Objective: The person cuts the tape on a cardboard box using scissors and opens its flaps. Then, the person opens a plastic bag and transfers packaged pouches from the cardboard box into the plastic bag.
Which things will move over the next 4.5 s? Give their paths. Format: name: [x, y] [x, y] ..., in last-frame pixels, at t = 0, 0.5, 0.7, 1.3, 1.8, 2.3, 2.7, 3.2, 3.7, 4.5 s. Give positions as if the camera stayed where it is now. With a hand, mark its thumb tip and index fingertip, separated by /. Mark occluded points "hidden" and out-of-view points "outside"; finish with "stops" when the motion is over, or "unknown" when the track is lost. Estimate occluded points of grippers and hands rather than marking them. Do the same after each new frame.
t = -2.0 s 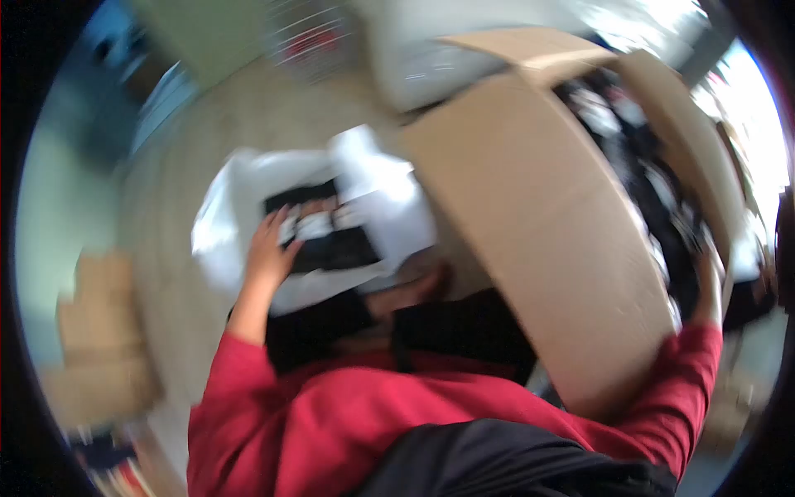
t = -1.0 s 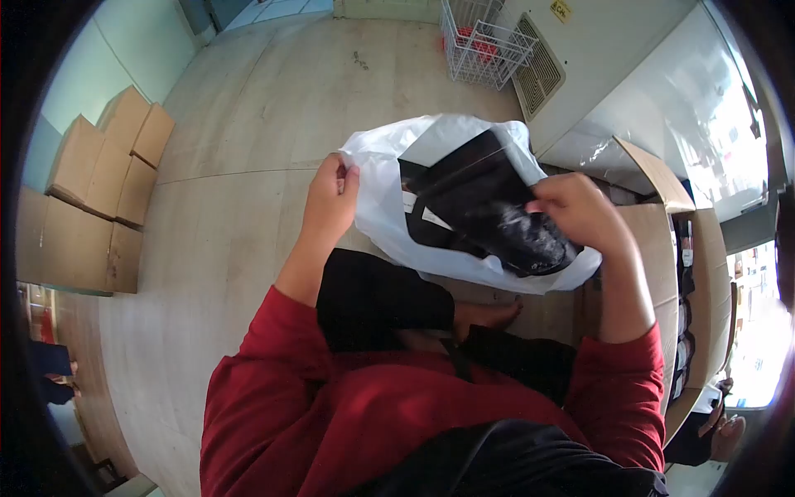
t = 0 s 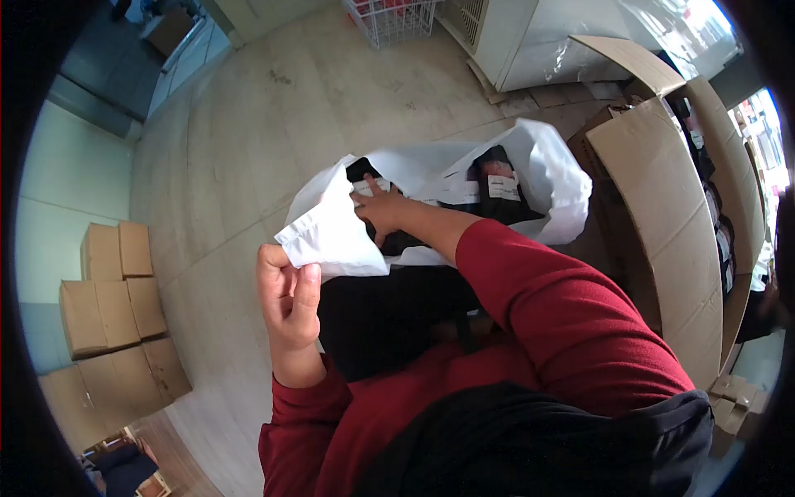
white plastic bag: [435, 199] [475, 204] [509, 209] [479, 188] [447, 193] [464, 219] [464, 219] [453, 183] [489, 188] [475, 204]
black pouch with white label: [373, 201] [382, 188] stops
black pouch with white label: hidden [740, 170] [721, 155] [692, 136] [714, 124] [621, 93] [495, 195] [444, 165] [438, 198] [425, 199]
left hand: [309, 268]/[296, 257] [302, 242]/[268, 211] [327, 255]/[266, 231] [470, 299]/[464, 257] [433, 240]/[424, 190] [431, 225]/[421, 191] [450, 240]/[436, 161] [416, 161]/[388, 152] [455, 217]/[440, 184] [407, 233]/[372, 155]
right hand: [386, 249]/[350, 215] [479, 103]/[464, 45] [735, 111]/[716, 79] [701, 162]/[698, 180] [740, 128]/[734, 122] unknown

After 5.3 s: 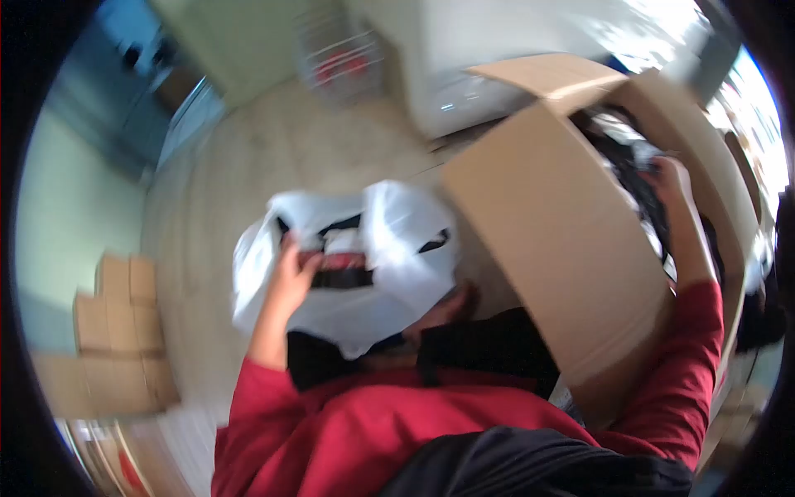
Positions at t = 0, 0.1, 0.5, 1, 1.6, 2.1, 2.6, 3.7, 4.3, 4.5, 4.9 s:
white plastic bag: [345, 263] [340, 266] [330, 250] [327, 279] [366, 243] [346, 255] [346, 255] [346, 255] [370, 239] [358, 242] [348, 248]
black pouch with white label: [634, 152] [643, 127] [565, 78] [379, 243] [390, 244] [362, 246] [324, 238] [360, 242] stops
black pouch with white label: hidden hidden hidden hidden hidden hidden [594, 141] [399, 153] [352, 250] [390, 230] [401, 233]
left hand: [314, 258]/[295, 233] [323, 260]/[309, 238] [309, 200]/[305, 182] [317, 275]/[310, 246] [387, 284]/[391, 247] [393, 284]/[390, 242] [361, 229]/[352, 189] [253, 283]/[246, 247] [321, 251]/[322, 251] [352, 227]/[352, 229] [391, 279]/[409, 254]
right hand: [654, 160]/[654, 157] [669, 145]/[670, 138] [654, 8]/outside [315, 229]/[321, 216] [442, 272]/[444, 253] [588, 149]/[582, 133] [608, 164]/[615, 158] [417, 54]/[391, 54] [396, 281]/[402, 250] [432, 252]/[435, 237] [418, 240]/[420, 236]

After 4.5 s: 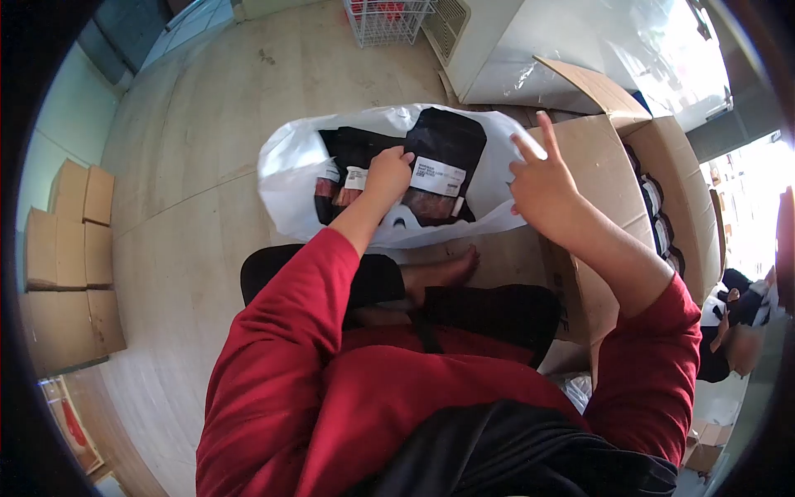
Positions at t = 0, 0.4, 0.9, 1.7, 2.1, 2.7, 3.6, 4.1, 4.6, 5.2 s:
white plastic bag: [395, 174] [397, 176] [424, 165] [394, 162] [413, 167] [376, 151] [338, 153] [376, 156] [385, 163] [442, 166]
black pouch with white label: hidden hidden hidden [635, 199] [666, 192] [569, 92] [330, 194] [319, 171] [330, 173] [330, 173]
black pouch with white label: hidden hidden hidden hidden hidden hidden hidden hidden [647, 216] [629, 213]
left hand: [410, 154]/[403, 158] [421, 222]/[442, 200] [400, 221]/[440, 193] [402, 102]/[390, 55] [394, 214]/[391, 180] [291, 177]/[259, 128] [229, 181]/[237, 161] [252, 160]/[230, 143] [236, 144]/[209, 133] [346, 165]/[330, 112]
right hand: [522, 200]/[522, 187] [518, 185]/[521, 181] [527, 195]/[526, 194] [637, 217]/[647, 212] [690, 203]/[690, 204] [696, 72]/[690, 50] [301, 214]/[297, 171] [306, 182]/[314, 132] [648, 196]/[651, 199] [629, 201]/[640, 198]

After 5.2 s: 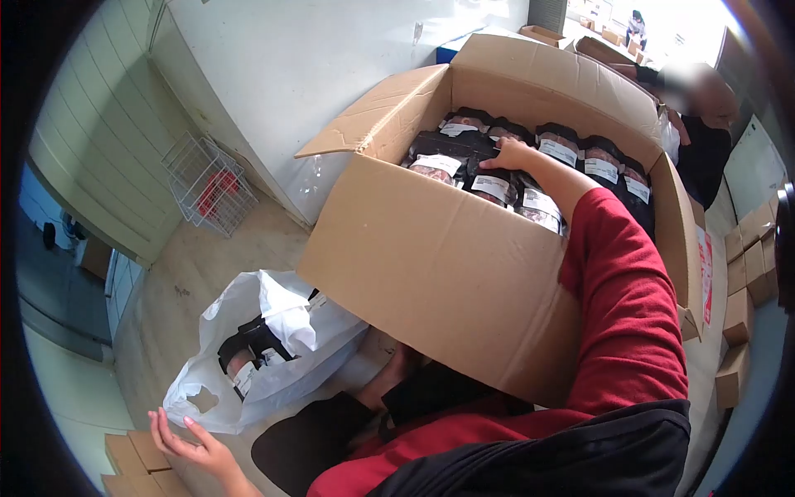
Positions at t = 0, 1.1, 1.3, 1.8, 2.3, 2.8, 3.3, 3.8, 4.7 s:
white plastic bag: [258, 350] [248, 373] [247, 366] [273, 362] [292, 343] [295, 343] [275, 348] [270, 350] [260, 352]
black pouch with white label: [494, 174] [231, 319] [237, 329] [315, 334] [318, 320] [312, 312] stops
black pouch with white label: hidden hidden hidden hidden hidden hidden [586, 230] [586, 229] [171, 330]
left hand: [180, 422]/[157, 412] [298, 422]/[298, 412] [305, 426]/[308, 418] [273, 382]/[270, 377] [300, 365]/[269, 350] [298, 368]/[264, 347] [243, 317]/[224, 292] [255, 361]/[246, 345] [308, 418]/[292, 395]
right hand: [480, 169]/[495, 147] [179, 267]/[189, 267] [205, 319]/[211, 314] [301, 369]/[308, 371] [313, 333]/[324, 318] [366, 97]/[367, 74] [580, 220]/[563, 213] [572, 220]/[566, 218] [128, 265]/[131, 234]

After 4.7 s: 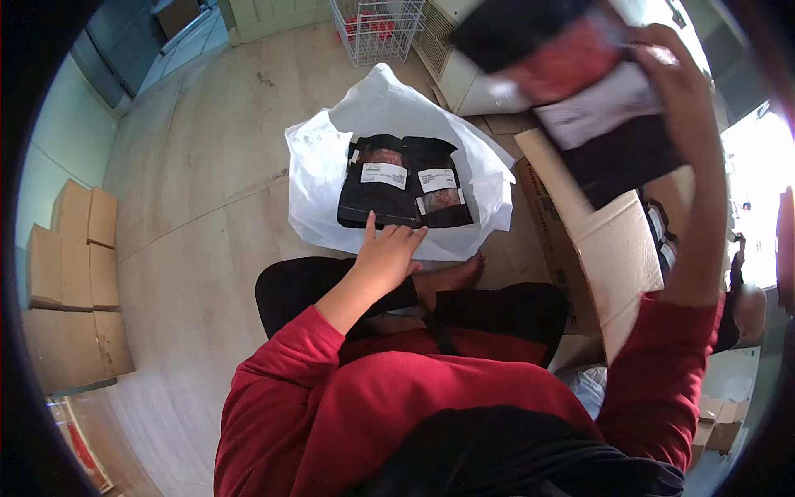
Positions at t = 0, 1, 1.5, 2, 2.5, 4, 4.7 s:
white plastic bag: [395, 171] [401, 191] [393, 194] [399, 178] [400, 178] [380, 174] [370, 170]
black pouch with white label: [578, 93] [434, 178] stops
black pouch with white label: hidden hidden hidden hidden hidden [444, 106] [376, 177]
left hand: [420, 264]/[423, 232] [370, 198]/[354, 177] [409, 223]/[436, 180] [417, 207]/[436, 178] [413, 185]/[418, 153] [358, 246]/[368, 225] [350, 246]/[352, 243]
right hand: [638, 54]/[636, 44] [458, 172]/[461, 159] [505, 211]/[517, 193] [487, 88]/[486, 89] [686, 187]/[685, 190] [538, 49]/[527, 48] [371, 222]/[365, 169]

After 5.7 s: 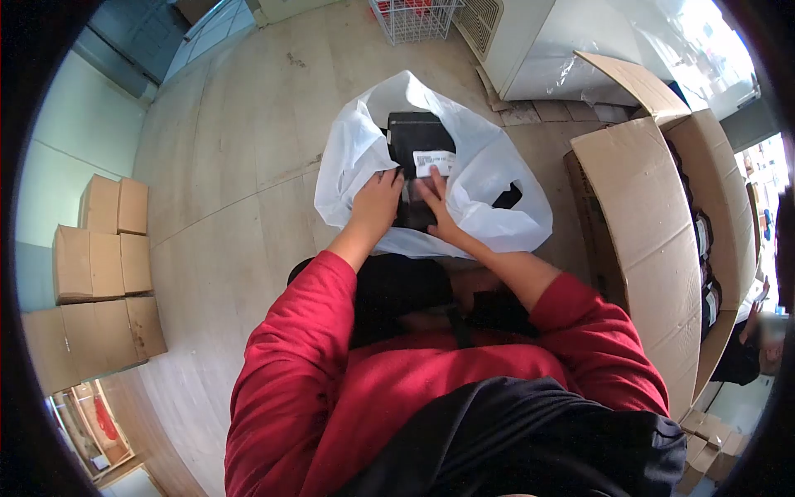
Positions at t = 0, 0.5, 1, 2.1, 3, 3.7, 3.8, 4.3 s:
white plastic bag: [429, 174] [429, 174] [429, 174] [429, 174] [460, 162] [398, 178] [413, 173] [394, 173]
black pouch with white label: [425, 168] [440, 136] [431, 173] [461, 160] [461, 160] hidden hidden hidden
black pouch with white label: hidden hidden hidden hidden [735, 304] [396, 148] [355, 165] [365, 163]
left hand: [390, 200]/[394, 175] [403, 202]/[408, 188] [397, 234]/[393, 215] [448, 212]/[443, 165] [415, 177]/[408, 149] [284, 159]/[264, 131] [284, 163]/[268, 132] [283, 151]/[267, 106]
right hand: [430, 221]/[416, 185] [486, 152]/[476, 140] [416, 219]/[422, 187] [748, 240]/[747, 199] [747, 288]/[748, 278] [499, 53]/[490, 56] [408, 78]/[399, 80] [379, 116]/[372, 113]

